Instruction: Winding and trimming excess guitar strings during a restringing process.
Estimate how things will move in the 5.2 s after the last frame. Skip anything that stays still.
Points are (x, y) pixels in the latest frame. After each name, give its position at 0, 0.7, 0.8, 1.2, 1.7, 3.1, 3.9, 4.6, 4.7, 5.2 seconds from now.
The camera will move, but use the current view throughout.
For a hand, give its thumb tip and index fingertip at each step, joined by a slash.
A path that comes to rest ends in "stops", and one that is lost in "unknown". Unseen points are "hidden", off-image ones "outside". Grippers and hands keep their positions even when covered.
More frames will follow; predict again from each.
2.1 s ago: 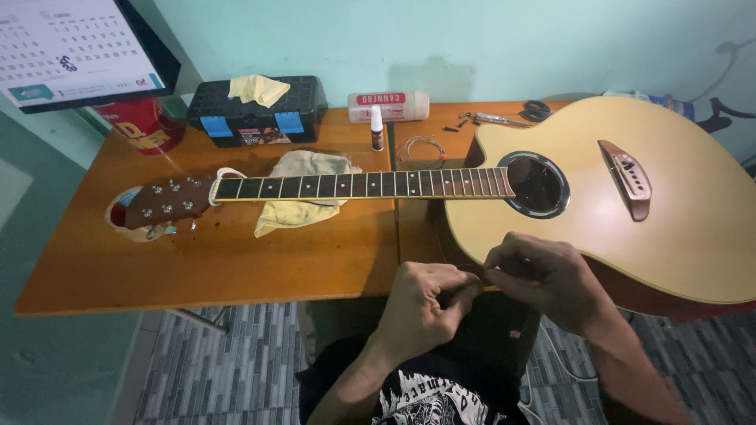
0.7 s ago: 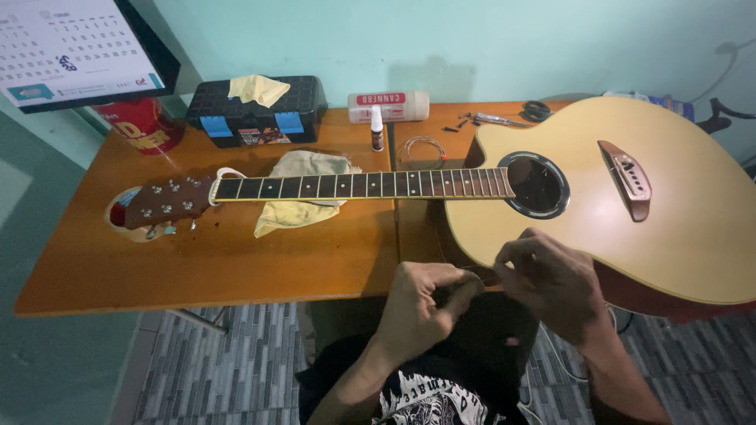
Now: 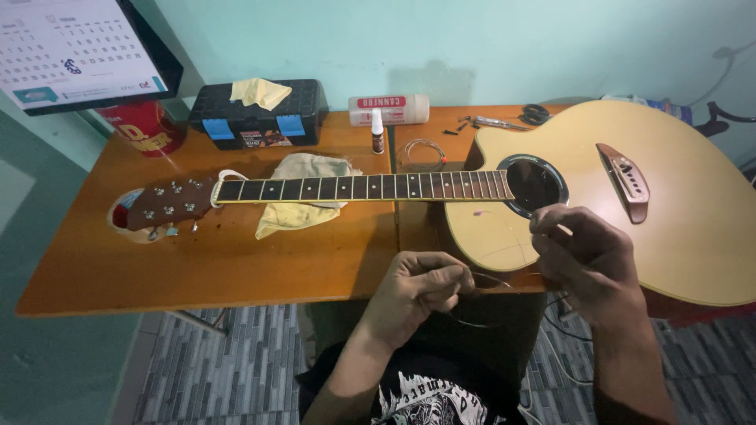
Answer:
thin coiled guitar string: (484, 295) (476, 281) (476, 279) (474, 290) (474, 292) (478, 285) (468, 264) (467, 270) (467, 270) (474, 280)
left hand: (459, 271)/(467, 288) (455, 262)/(467, 273) (456, 261)/(467, 275) (451, 260)/(471, 280) (448, 262)/(462, 283) (470, 270)/(479, 272) (440, 244)/(445, 247) (456, 252)/(462, 250) (459, 252)/(464, 254) (466, 258)/(473, 267)
right hand: (539, 245)/(536, 237) (569, 239)/(565, 231) (506, 291)/(514, 285) (487, 258)/(486, 249) (484, 262)/(476, 253) (495, 271)/(484, 277) (560, 278)/(536, 291) (454, 283)/(464, 256) (464, 270)/(469, 259) (488, 261)/(497, 255)

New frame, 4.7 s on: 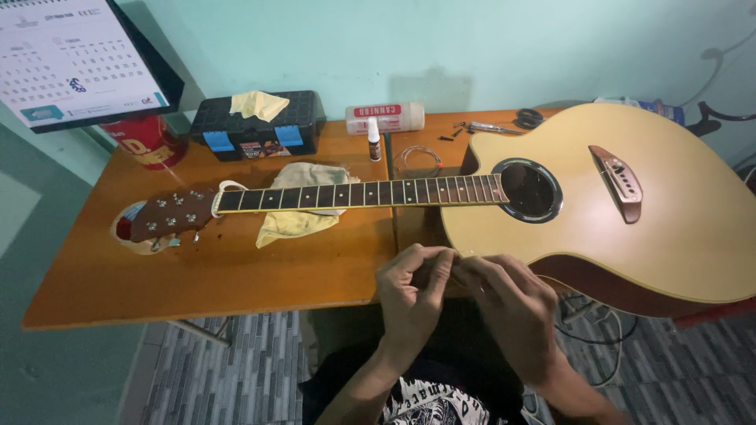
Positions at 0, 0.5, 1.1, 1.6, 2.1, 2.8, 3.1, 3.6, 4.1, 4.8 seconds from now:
thin coiled guitar string: (461, 274) (469, 283) (472, 290) (466, 295) (472, 295) (475, 277) (446, 268) (466, 275) (466, 279) (465, 284)
left hand: (452, 257)/(457, 258) (459, 262)/(467, 271) (478, 272)/(481, 263) (483, 267)/(468, 260) (470, 279)/(477, 274) (464, 275)/(464, 268) (476, 287)/(477, 273) (481, 275)/(473, 264) (477, 273)/(469, 260) (465, 267)/(471, 264)
right hand: (458, 274)/(463, 263) (482, 264)/(491, 258) (491, 268)/(483, 267) (479, 282)/(469, 274) (476, 278)/(484, 279) (529, 253)/(506, 256) (498, 268)/(490, 270) (488, 270)/(485, 268) (471, 278)/(473, 262) (466, 271)/(467, 261)

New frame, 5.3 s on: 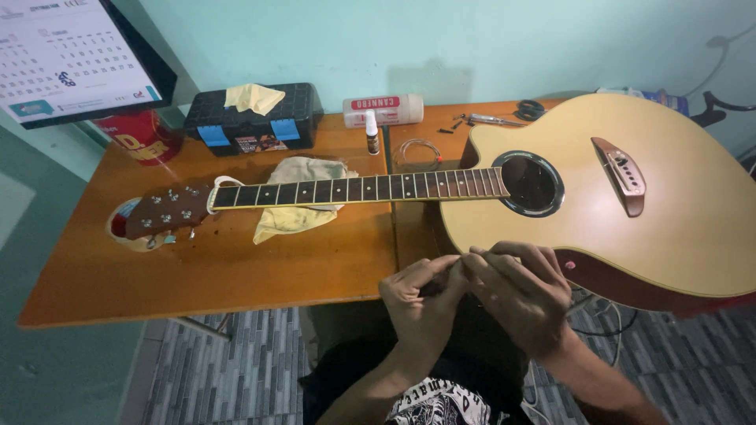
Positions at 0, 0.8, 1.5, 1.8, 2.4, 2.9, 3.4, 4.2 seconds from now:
left hand: (468, 265)/(470, 259) (447, 259)/(453, 255) (443, 246)/(467, 252) (461, 243)/(466, 249) (443, 252)/(446, 251) (451, 260)/(457, 255) (457, 251)/(456, 259) (436, 257)/(442, 255)
right hand: (464, 264)/(469, 258) (465, 268)/(469, 239) (482, 243)/(478, 242) (478, 239)/(472, 237) (460, 248)/(452, 246) (473, 259)/(460, 263) (489, 252)/(472, 260) (469, 245)/(466, 246)

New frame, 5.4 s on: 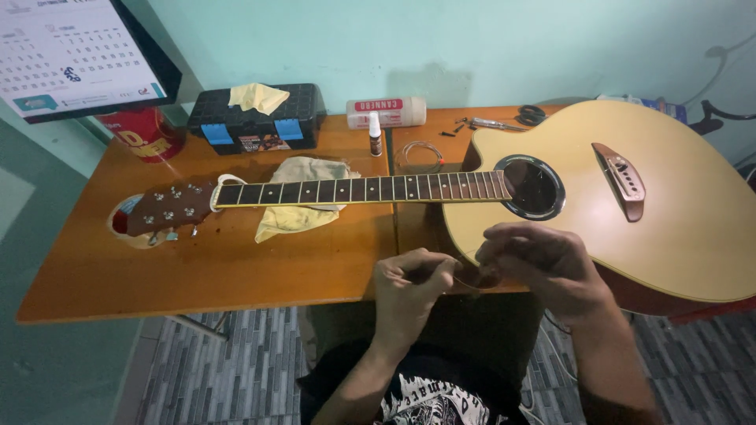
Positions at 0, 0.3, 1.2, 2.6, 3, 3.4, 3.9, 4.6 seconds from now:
left hand: (453, 266)/(459, 268) (458, 269)/(464, 270) (457, 269)/(461, 275) (460, 273)/(462, 280) (449, 262)/(458, 269) (463, 267)/(471, 269) (468, 267)/(473, 277) (458, 261)/(464, 271)
right hand: (502, 265)/(487, 239) (502, 247)/(483, 249) (491, 280)/(475, 276) (503, 273)/(494, 267) (555, 240)/(534, 220) (479, 263)/(478, 260) (496, 238)/(492, 251) (486, 276)/(467, 268)

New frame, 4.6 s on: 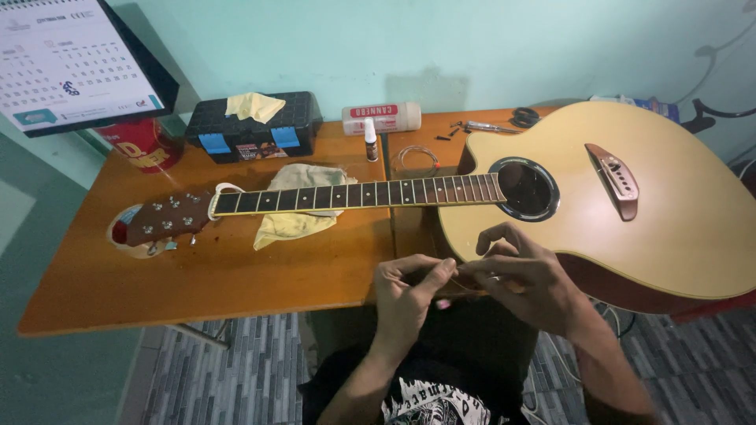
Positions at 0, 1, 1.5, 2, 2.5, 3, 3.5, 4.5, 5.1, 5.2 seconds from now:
thin coiled guitar string: (463, 281) (476, 289) (467, 284) (461, 275) (463, 276) (459, 272) (452, 269) (465, 284) (457, 286) (457, 295)
left hand: (451, 263)/(457, 273) (481, 263)/(483, 275) (448, 255)/(458, 267) (434, 259)/(448, 270) (440, 259)/(448, 271) (440, 251)/(451, 263) (423, 250)/(437, 258) (457, 265)/(464, 266) (448, 262)/(455, 258) (451, 262)/(458, 260)
right hand: (480, 277)/(461, 269) (491, 244)/(481, 254) (490, 257)/(470, 258) (504, 267)/(536, 247) (483, 256)/(485, 240) (449, 281)/(479, 279) (468, 300)/(478, 302) (488, 266)/(492, 274) (485, 271)/(479, 271) (481, 277)/(473, 272)

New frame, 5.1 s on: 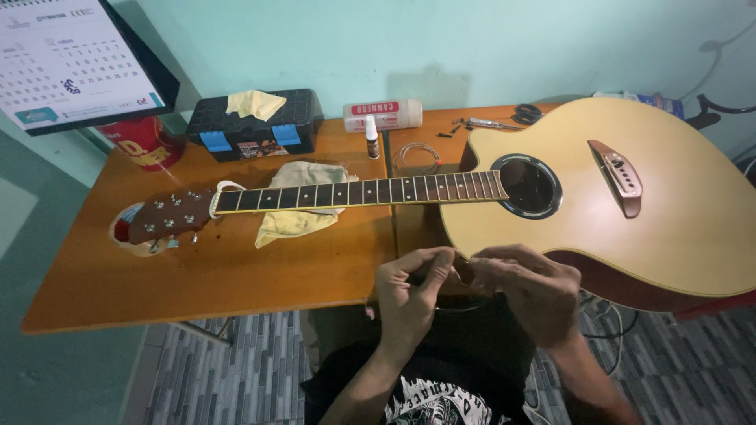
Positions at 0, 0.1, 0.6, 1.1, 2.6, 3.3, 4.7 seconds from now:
thin coiled guitar string: (458, 284) (459, 293) (459, 301) (460, 287) (488, 303) (470, 280) (461, 287)
left hand: (449, 260)/(456, 256) (452, 260)/(460, 258) (451, 251)/(459, 265) (444, 258)/(452, 256) (473, 289)/(489, 300) (466, 271)/(474, 272) (463, 269)/(473, 277)
right hand: (486, 269)/(480, 269) (482, 275)/(475, 269) (491, 271)/(474, 268) (470, 282)/(481, 259) (495, 264)/(503, 274) (480, 282)/(473, 265) (488, 272)/(476, 266)

